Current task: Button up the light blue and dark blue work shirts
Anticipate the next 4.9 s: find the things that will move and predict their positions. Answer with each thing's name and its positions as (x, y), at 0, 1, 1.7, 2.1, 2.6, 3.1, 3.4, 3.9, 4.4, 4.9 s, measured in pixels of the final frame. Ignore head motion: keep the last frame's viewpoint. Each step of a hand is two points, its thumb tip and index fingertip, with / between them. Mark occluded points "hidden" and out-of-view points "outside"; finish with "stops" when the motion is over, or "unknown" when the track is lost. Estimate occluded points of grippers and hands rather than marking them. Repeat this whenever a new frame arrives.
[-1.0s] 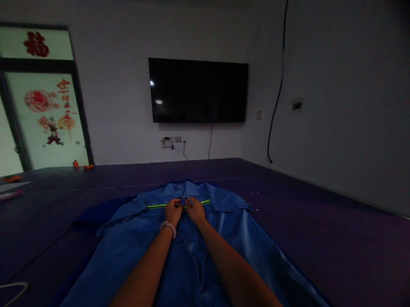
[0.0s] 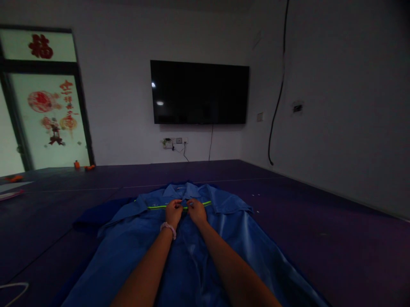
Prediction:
light blue work shirt with neon stripe: (187, 242) (186, 242) (186, 242) (186, 242) (186, 242) (186, 241) (186, 242) (189, 244) (188, 251) (189, 248)
left hand: (181, 207)/(183, 202) (182, 206)/(182, 199) (182, 207)/(183, 201) (181, 206)/(183, 201) (181, 206)/(182, 201) (181, 206)/(181, 202) (182, 206)/(181, 203) (186, 211)/(183, 204) (181, 219)/(184, 212) (180, 229)/(186, 214)
right hand: (190, 207)/(186, 204) (186, 207)/(185, 204) (187, 208)/(187, 205) (188, 208)/(187, 205) (188, 208)/(186, 205) (188, 209)/(185, 204) (190, 208)/(184, 203) (190, 217)/(180, 214) (188, 226)/(182, 220) (180, 224)/(188, 235)

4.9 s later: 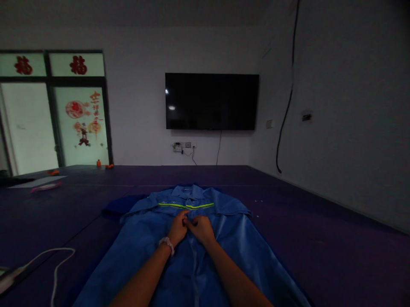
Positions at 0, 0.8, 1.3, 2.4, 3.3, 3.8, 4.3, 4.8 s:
right hand: (185, 220)/(192, 231) (194, 223)/(194, 227) (194, 219)/(190, 220) (194, 223)/(194, 227) (194, 221)/(192, 224) (194, 220)/(191, 223) (191, 220)/(188, 221) (193, 217)/(190, 224)

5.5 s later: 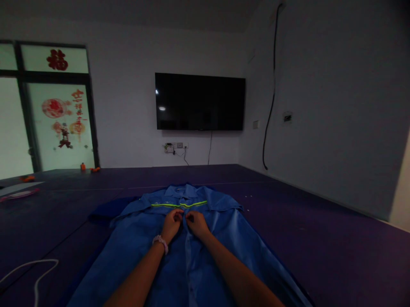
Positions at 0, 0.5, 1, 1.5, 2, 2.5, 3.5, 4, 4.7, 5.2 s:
left hand: (179, 221)/(184, 213) (182, 217)/(184, 212) (186, 217)/(184, 214) (182, 219)/(184, 214) (184, 218)/(184, 222) (182, 218)/(183, 222) (181, 218)/(183, 223) (181, 219)/(182, 223) (179, 219)/(182, 216) (177, 220)/(181, 215)

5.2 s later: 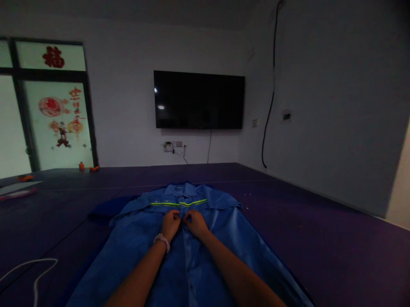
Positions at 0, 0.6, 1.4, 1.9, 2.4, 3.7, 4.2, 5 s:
left hand: (177, 219)/(180, 213) (179, 218)/(181, 213) (178, 220)/(179, 213) (179, 220)/(183, 219) stops

